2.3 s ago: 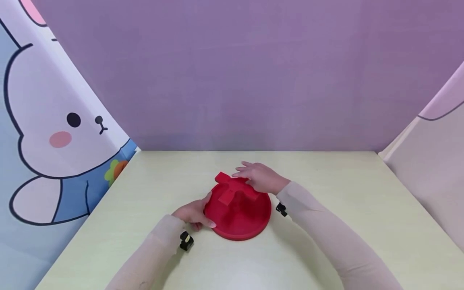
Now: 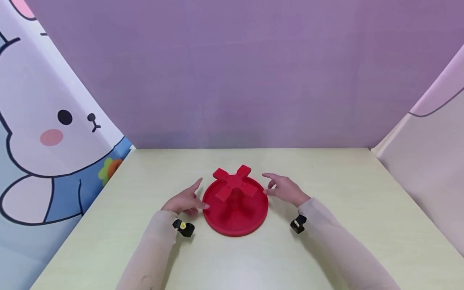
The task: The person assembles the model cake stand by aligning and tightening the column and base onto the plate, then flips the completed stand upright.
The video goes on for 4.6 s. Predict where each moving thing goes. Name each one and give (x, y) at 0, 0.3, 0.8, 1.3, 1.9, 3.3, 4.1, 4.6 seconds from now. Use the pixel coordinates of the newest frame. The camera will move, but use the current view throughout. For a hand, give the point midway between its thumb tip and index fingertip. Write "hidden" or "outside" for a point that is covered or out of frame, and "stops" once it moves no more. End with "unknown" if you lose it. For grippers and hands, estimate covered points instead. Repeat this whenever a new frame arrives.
left hand: (204, 193) (205, 194) (207, 195) (208, 197) (208, 198) (207, 197) (211, 200) (212, 195)
right hand: (262, 184) (263, 190) (264, 198) (262, 200) (259, 200) (260, 201) (267, 198) (270, 194)

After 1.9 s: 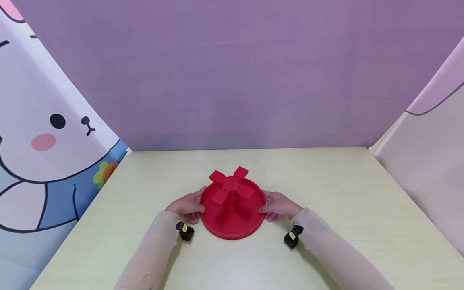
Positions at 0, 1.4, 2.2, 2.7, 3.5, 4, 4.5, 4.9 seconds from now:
red plastic cake stand: (232, 205) (234, 204) (239, 204) (241, 200) (243, 202) (243, 196) (241, 192) (239, 187)
left hand: (205, 201) (205, 199) (208, 202) (209, 197) (210, 198) (209, 193) (207, 191) (207, 190)
right hand: (257, 202) (258, 202) (265, 199) (268, 195) (273, 198) (275, 199) (273, 193) (267, 194)

